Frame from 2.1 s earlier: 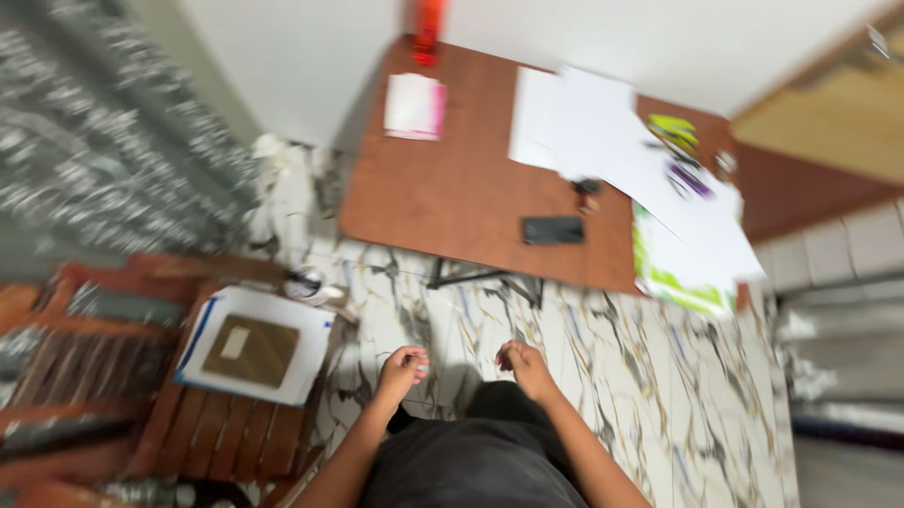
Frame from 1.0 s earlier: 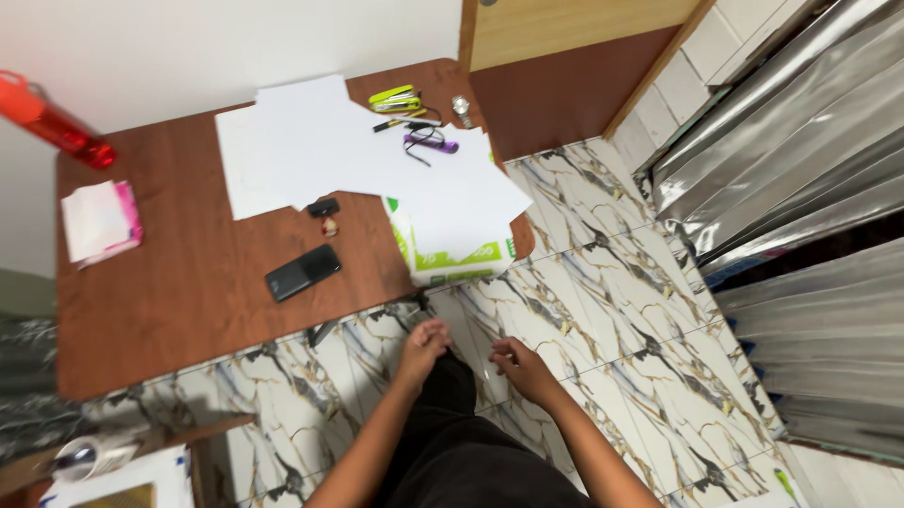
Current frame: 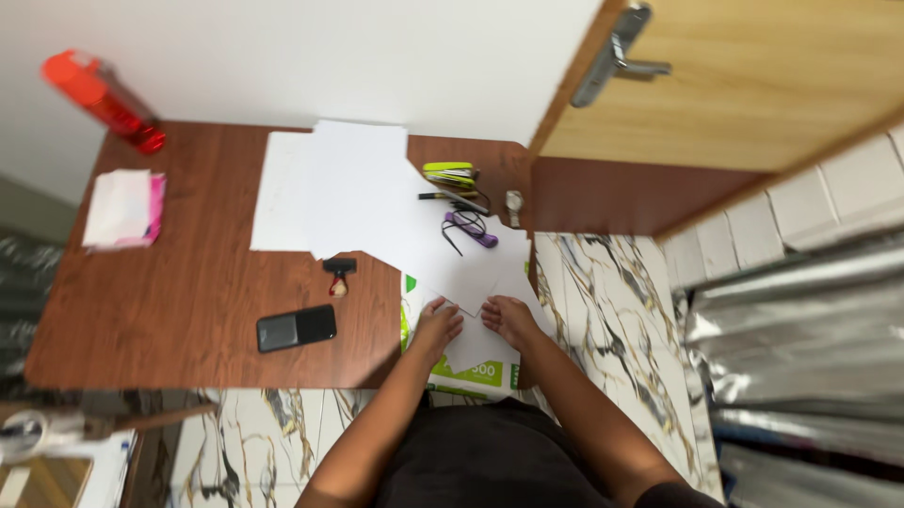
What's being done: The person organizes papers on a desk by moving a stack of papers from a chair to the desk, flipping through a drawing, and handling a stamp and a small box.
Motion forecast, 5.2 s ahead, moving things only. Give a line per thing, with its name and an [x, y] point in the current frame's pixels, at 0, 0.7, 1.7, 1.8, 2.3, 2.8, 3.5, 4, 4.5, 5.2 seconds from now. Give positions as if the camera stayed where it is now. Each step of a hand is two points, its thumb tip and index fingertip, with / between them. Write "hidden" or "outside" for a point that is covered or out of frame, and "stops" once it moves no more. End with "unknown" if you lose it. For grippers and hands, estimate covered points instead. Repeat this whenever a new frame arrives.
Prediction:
white paper sheet: [435, 247] [435, 247] [432, 233] [431, 234] [442, 252] [448, 284] [463, 317] [453, 339] [431, 374] [380, 473]
left hand: [454, 306]/[445, 298] [458, 299]/[442, 292] [452, 273]/[443, 281] [449, 276]/[442, 284] [449, 295]/[444, 302] [420, 320]/[424, 320] [409, 336]/[385, 328] [408, 358]/[405, 350] [399, 418]/[389, 406] outside
right hand: [492, 297]/[490, 299] [511, 292]/[500, 272] [489, 293]/[485, 266] [488, 296]/[483, 270] [473, 319]/[467, 288] [474, 298]/[464, 294] [504, 340]/[495, 334] [505, 360]/[499, 350] [499, 382]/[489, 375] [454, 467]/[447, 455]

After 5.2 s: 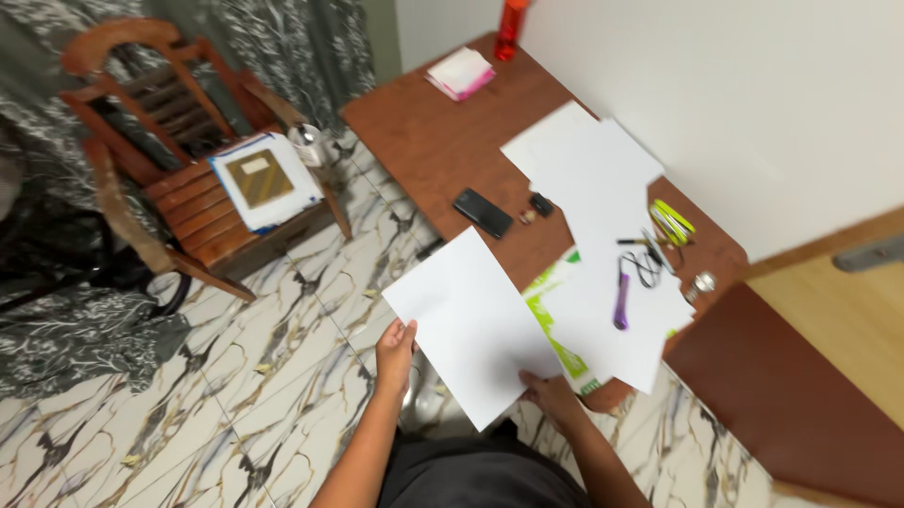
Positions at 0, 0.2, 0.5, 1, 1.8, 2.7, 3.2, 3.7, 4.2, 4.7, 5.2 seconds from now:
white paper sheet: [473, 326] [433, 325] [378, 321] [329, 305] [276, 250] [248, 210] [262, 219] [262, 221] [267, 226] [267, 223] [277, 202]
left hand: [413, 321]/[416, 314] [363, 328]/[367, 319] [311, 353]/[319, 344] [293, 362]/[291, 350] [250, 290]/[250, 289] [208, 233]/[209, 237] [232, 240]/[231, 244] [233, 244]/[228, 245] [241, 253]/[238, 256] [240, 252]/[238, 257] [231, 263]/[224, 266]
right hand: [522, 370]/[518, 364] [477, 373]/[475, 368] [411, 373]/[408, 363] [365, 339]/[365, 355] [305, 247]/[307, 251] [262, 210]/[264, 212] [283, 218]/[286, 219] [285, 225]/[286, 226] [288, 228]/[291, 232] [286, 227]/[290, 231] [289, 236]/[296, 237]

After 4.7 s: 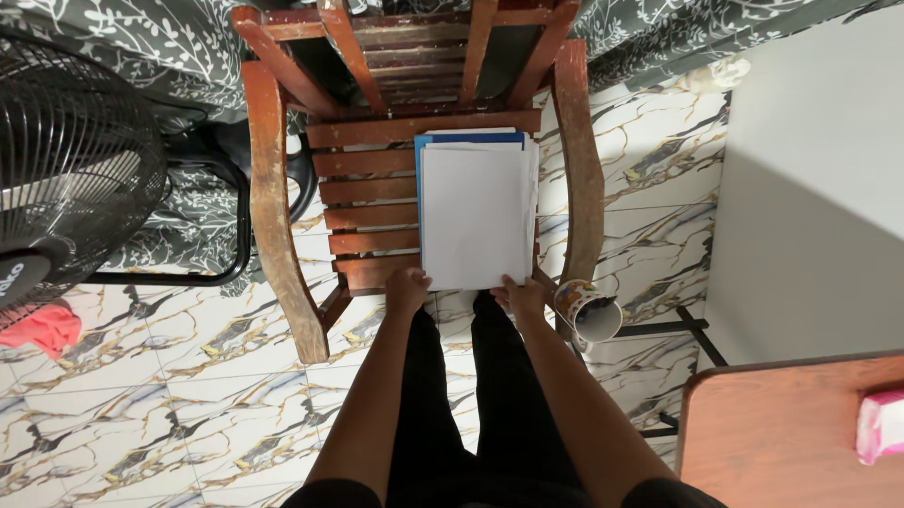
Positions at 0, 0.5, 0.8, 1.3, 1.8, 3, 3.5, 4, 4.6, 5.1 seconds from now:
white paper sheet: [475, 219] [511, 185] stops
left hand: [431, 277]/[424, 275] [418, 308]/[406, 295] [398, 323]/[390, 304] [359, 342]/[356, 331] [554, 500]/[555, 484] outside outside outside outside outside
right hand: [503, 277]/[503, 278] [508, 328]/[514, 324] [536, 365]/[539, 364] [530, 464]/[534, 453] outside outside outside outside outside outside

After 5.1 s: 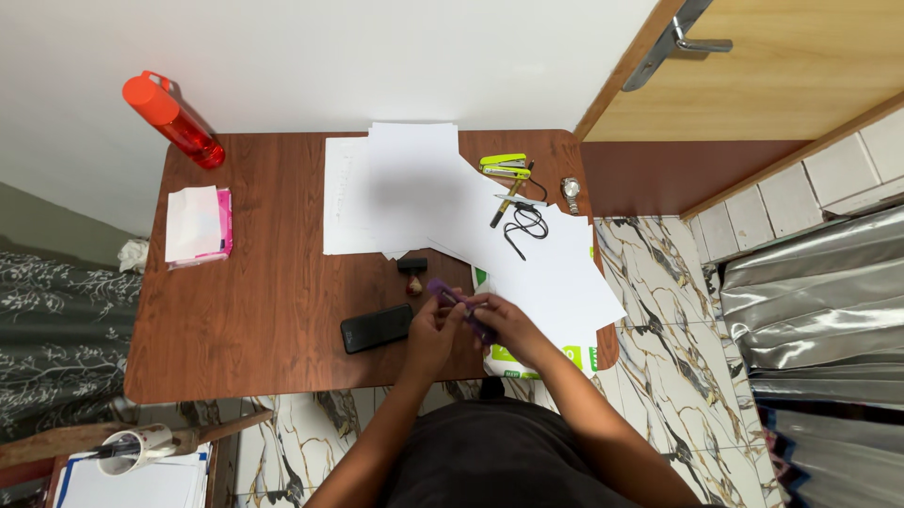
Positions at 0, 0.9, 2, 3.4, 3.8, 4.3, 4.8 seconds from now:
purple utility knife: [460, 309] [458, 304] [471, 287] [497, 335] [484, 354] [480, 426] outside
left hand: [462, 309]/[459, 292] [461, 311]/[461, 306] [466, 324]/[464, 305] [485, 369]/[492, 347] [483, 387]/[480, 370] [490, 473]/[471, 438] outside
right hand: [480, 310]/[467, 305] [470, 315]/[463, 308] [474, 309]/[469, 296] [501, 352]/[493, 340] [493, 365]/[483, 351] [493, 434]/[479, 416] outside

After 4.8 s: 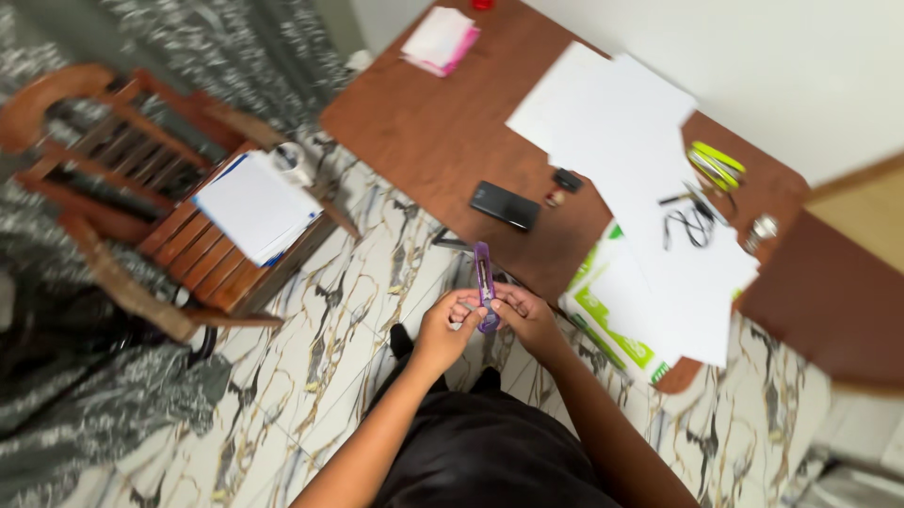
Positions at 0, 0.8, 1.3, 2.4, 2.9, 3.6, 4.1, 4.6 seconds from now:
purple utility knife: [484, 286] [332, 345] [252, 341] [274, 216] [282, 218] [272, 163] stops
left hand: [483, 313]/[480, 294] [317, 372]/[315, 356] [230, 367]/[229, 353] [242, 258]/[242, 253] [242, 269]/[249, 265] [190, 281]/[180, 256] [241, 335]/[231, 306] [308, 343]/[322, 341]
right hand: [497, 305]/[488, 286] [322, 343]/[331, 352] [237, 336]/[244, 344] [271, 213]/[276, 211] [277, 213]/[281, 208] [243, 257]/[241, 265] [266, 290]/[210, 326] [341, 323]/[290, 345]

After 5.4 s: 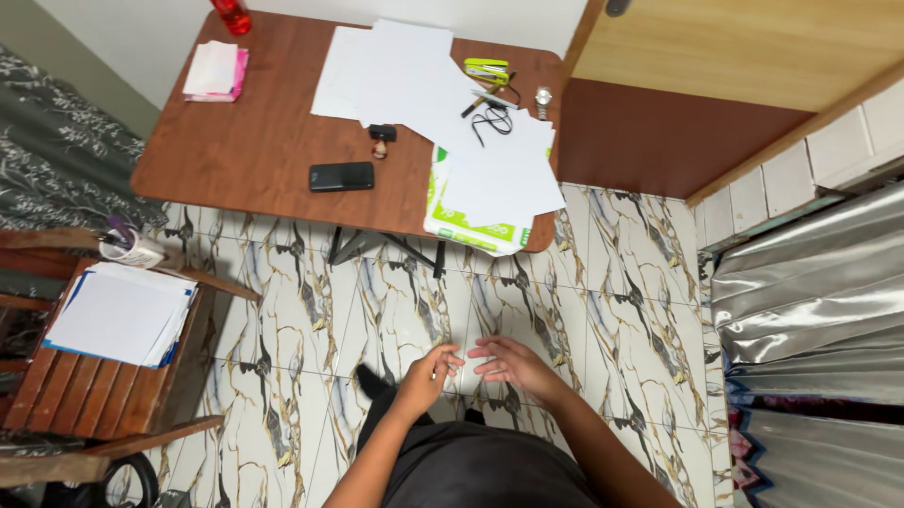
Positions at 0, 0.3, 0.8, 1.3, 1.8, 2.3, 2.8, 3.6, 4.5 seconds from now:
white paper sheet: [449, 113] [449, 113] [449, 113] [449, 113] [449, 113] [449, 113] [449, 113] [464, 108] [478, 84]
left hand: [446, 364]/[457, 350] [463, 338]/[472, 327] [472, 229]/[468, 213] [476, 212]/[462, 205] [477, 216]/[457, 214] [477, 208]/[463, 205] [478, 203]/[454, 203] [479, 196]/[458, 191] [481, 191]/[471, 178]
right hand: [493, 345]/[477, 342] [561, 296]/[544, 298] [526, 239]/[517, 240] [523, 184]/[531, 176] [519, 180]/[521, 165] [519, 190]/[521, 180] [517, 208]/[514, 189] [512, 213]/[510, 186] [496, 195]/[493, 171]

